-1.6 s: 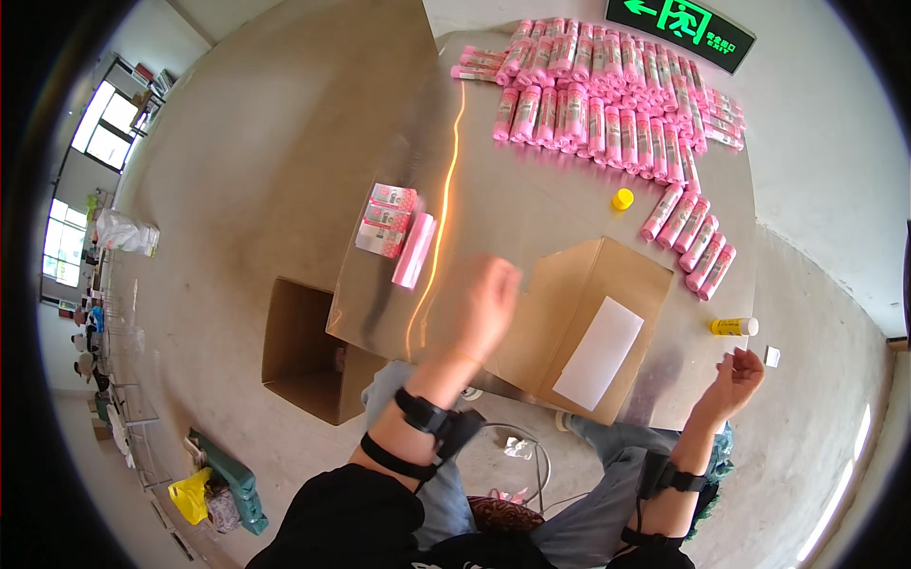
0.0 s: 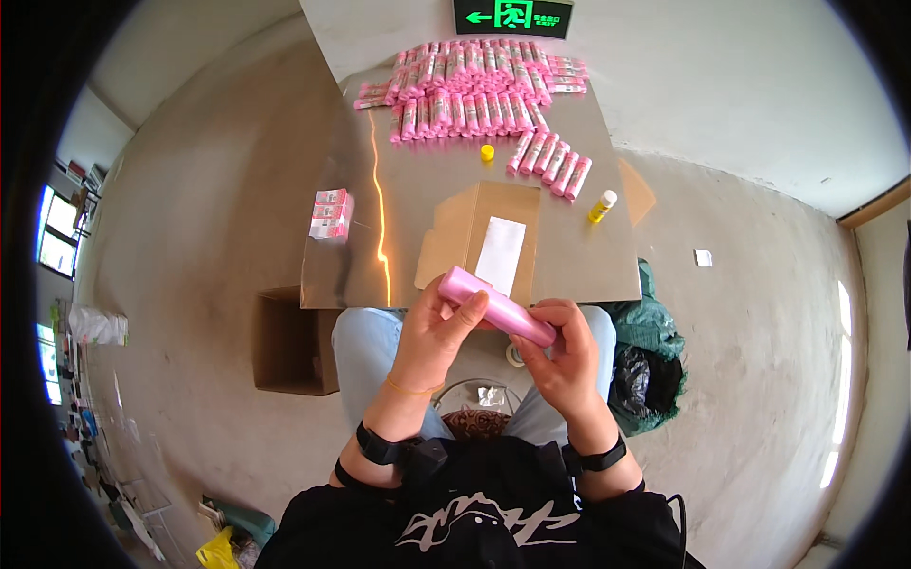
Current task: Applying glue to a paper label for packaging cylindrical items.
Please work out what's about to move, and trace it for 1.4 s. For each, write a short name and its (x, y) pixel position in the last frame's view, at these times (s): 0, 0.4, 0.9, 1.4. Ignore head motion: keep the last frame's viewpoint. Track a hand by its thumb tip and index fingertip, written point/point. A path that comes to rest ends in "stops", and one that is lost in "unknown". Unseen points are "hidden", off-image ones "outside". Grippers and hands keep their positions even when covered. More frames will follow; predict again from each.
unlabeled pink plastic bag roll: (497, 306) (517, 400) (496, 443) (459, 409)
left hand: (481, 296)/(484, 282) (478, 399)/(479, 360) (467, 447)/(455, 410) (461, 387)/(451, 371)
right hand: (521, 333)/(538, 311) (542, 419)/(558, 387) (542, 438)/(548, 406) (518, 379)/(521, 366)

